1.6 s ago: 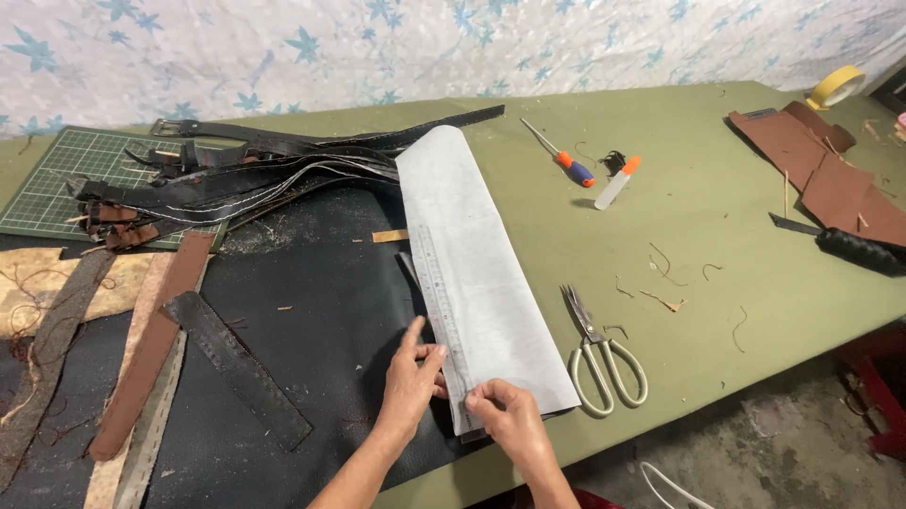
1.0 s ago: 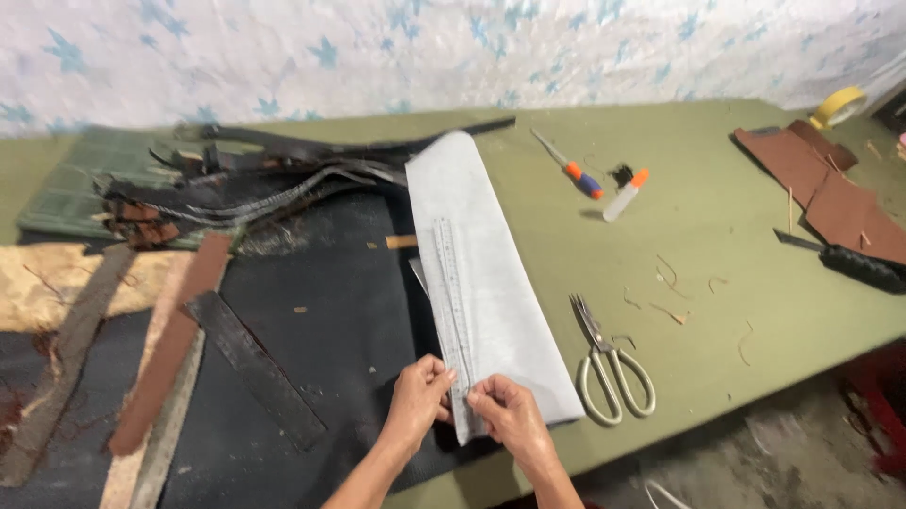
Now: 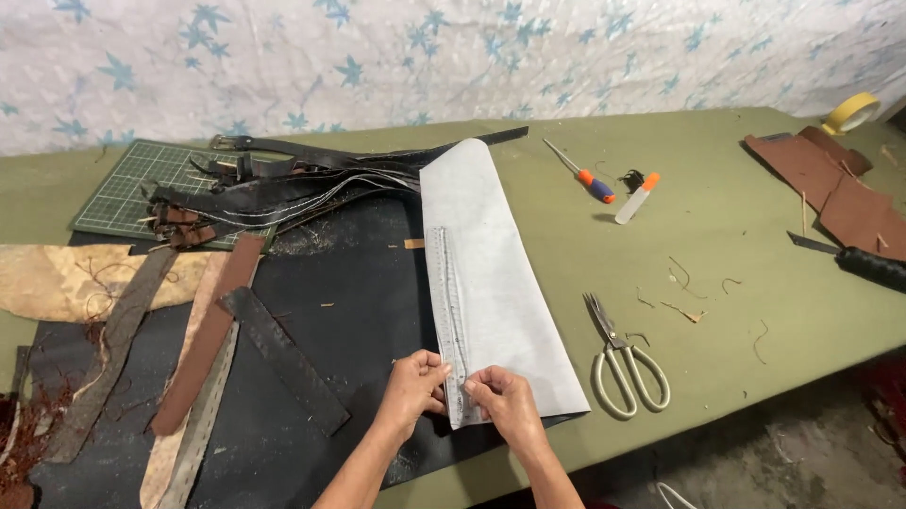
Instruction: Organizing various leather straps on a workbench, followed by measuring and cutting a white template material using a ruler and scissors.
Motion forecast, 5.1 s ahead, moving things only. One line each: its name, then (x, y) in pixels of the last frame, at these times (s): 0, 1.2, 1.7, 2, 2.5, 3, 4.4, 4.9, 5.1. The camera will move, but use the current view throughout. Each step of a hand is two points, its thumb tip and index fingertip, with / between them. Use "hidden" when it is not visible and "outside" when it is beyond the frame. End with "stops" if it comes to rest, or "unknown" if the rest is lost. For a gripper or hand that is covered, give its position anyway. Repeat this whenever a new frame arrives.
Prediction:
metal scissors with pale handles: (617, 352) (617, 352) (617, 352) (617, 352) (617, 352) (617, 352) (624, 355) (530, 502) (522, 497)
left hand: (451, 364)/(448, 372) (457, 372)/(453, 371) (460, 372)/(456, 373) (461, 348)/(460, 357) (456, 344)/(454, 357) (456, 345)/(454, 356) (447, 339)/(449, 347) stops
right hand: (467, 382)/(470, 393) (481, 433)/(472, 462) (478, 414)/(478, 428) (478, 411)/(478, 424) (477, 413)/(474, 428) (476, 414)/(475, 429) (607, 397)/(637, 358) outside unknown

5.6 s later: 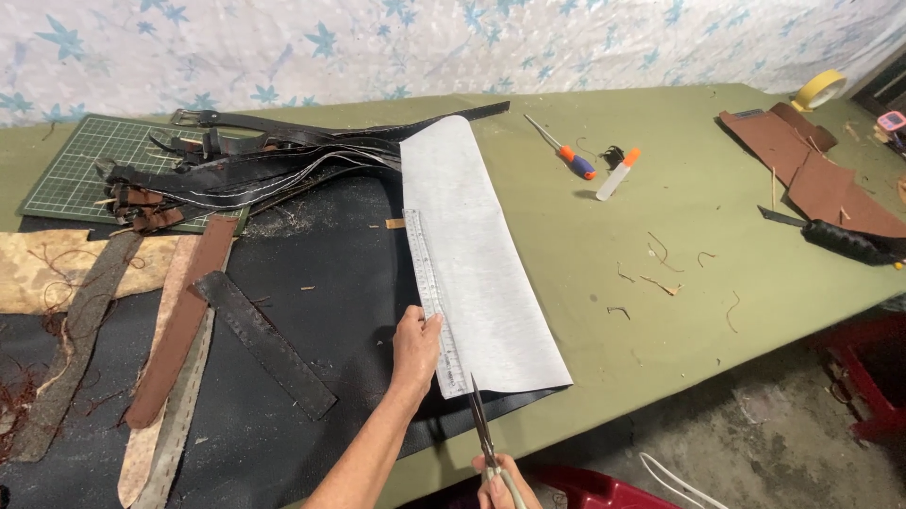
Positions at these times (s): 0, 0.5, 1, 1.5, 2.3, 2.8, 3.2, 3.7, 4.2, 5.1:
metal scissors with pale handles: (490, 457) (485, 449) (483, 444) (484, 444) (484, 443) (483, 442) (483, 442) (484, 442) (483, 440) (481, 434)
right hand: (490, 475)/(479, 463) (482, 463)/(467, 457) (479, 461)/(464, 455) (482, 456)/(465, 452) (478, 460)/(465, 450) (474, 459)/(470, 454) (473, 456)/(471, 456) (470, 455)/(472, 457) (469, 453)/(472, 464) (478, 446)/(463, 440)

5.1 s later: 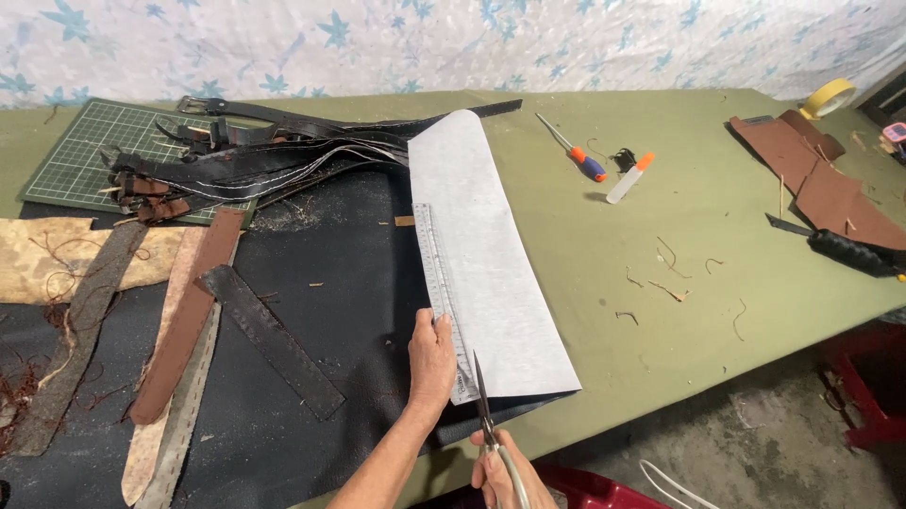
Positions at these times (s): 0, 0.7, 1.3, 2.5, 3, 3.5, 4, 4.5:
metal scissors with pale handles: (491, 438) (491, 437) (488, 435) (487, 428) (483, 423) stops
right hand: (487, 450)/(470, 442) (477, 440)/(474, 456) (482, 436)/(464, 453) (470, 425)/(466, 451) (486, 426)/(459, 434) (481, 413)/(462, 436) (474, 412)/(463, 442) (483, 423)/(457, 437)

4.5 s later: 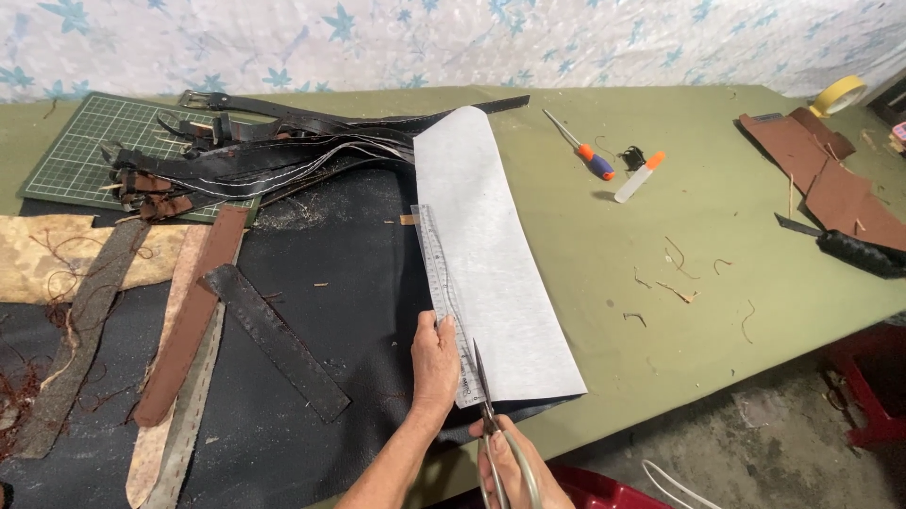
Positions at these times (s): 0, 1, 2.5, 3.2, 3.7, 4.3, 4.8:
metal scissors with pale handles: (491, 423) (494, 411) (498, 407) (493, 400) (491, 400) (490, 389) (490, 389)
right hand: (493, 428)/(465, 441) (498, 409)/(469, 425) (498, 412)/(477, 421) (478, 392)/(487, 428) (480, 392)/(488, 431) (492, 378)/(490, 426) (472, 377)/(487, 425)

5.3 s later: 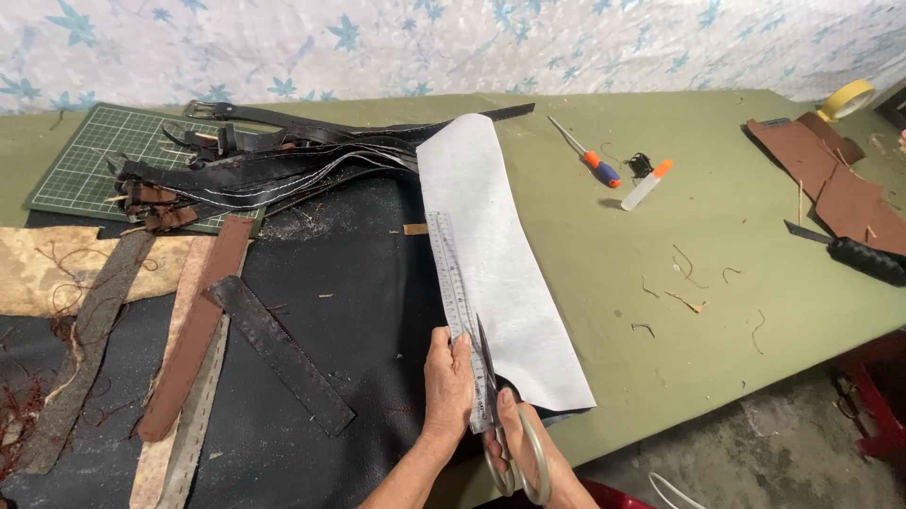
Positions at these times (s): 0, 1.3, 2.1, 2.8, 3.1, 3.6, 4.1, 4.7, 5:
metal scissors with pale handles: (495, 396) (491, 385) (493, 385) (503, 384) (504, 384) (503, 379) (500, 378) (557, 446) (570, 344)
left hand: (463, 336)/(462, 352) (463, 338)/(461, 352) (466, 336)/(466, 354) (469, 291)/(471, 293) (467, 289)/(470, 284) (460, 292)/(462, 289) (459, 290)/(459, 286) (454, 291)/(456, 289) (454, 293)/(456, 293)
right hand: (499, 386)/(494, 444) (495, 373)/(485, 411) (473, 384)/(475, 397) (479, 386)/(483, 391) (482, 387)/(486, 394) (485, 382)/(493, 384) (499, 367)/(494, 405) (568, 454)/(541, 460) (548, 358)/(569, 337)

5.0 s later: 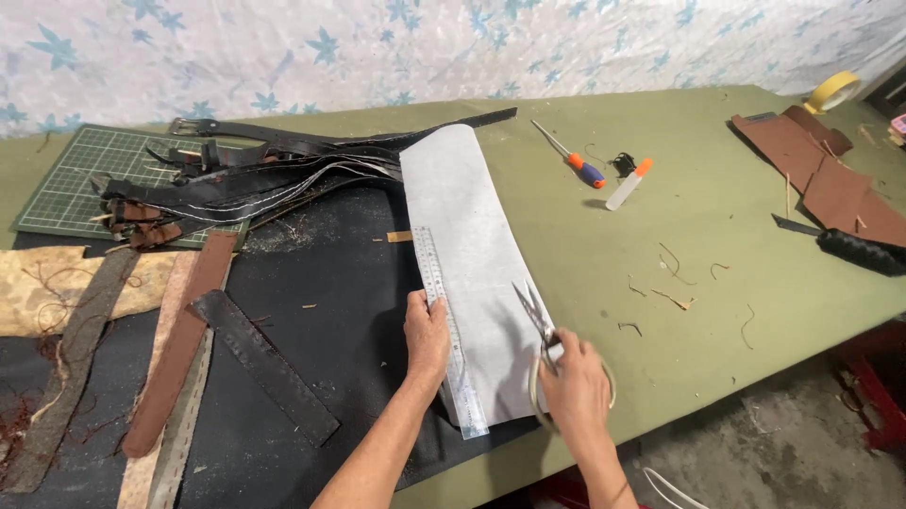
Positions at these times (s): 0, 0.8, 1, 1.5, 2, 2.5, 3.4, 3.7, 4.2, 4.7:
metal scissors with pale handles: (552, 346) (544, 339) (544, 339) (544, 339) (544, 339) (544, 339) (559, 356) (521, 437) (493, 439) (478, 417)
right hand: (532, 361)/(552, 340) (462, 412)/(465, 384) (484, 442)/(505, 408) (510, 394)/(458, 384) (474, 407)/(465, 408) (474, 411)/(462, 410) (558, 398)/(566, 348) (525, 466)/(507, 435) (497, 434)/(470, 458) (475, 410)/(457, 431)

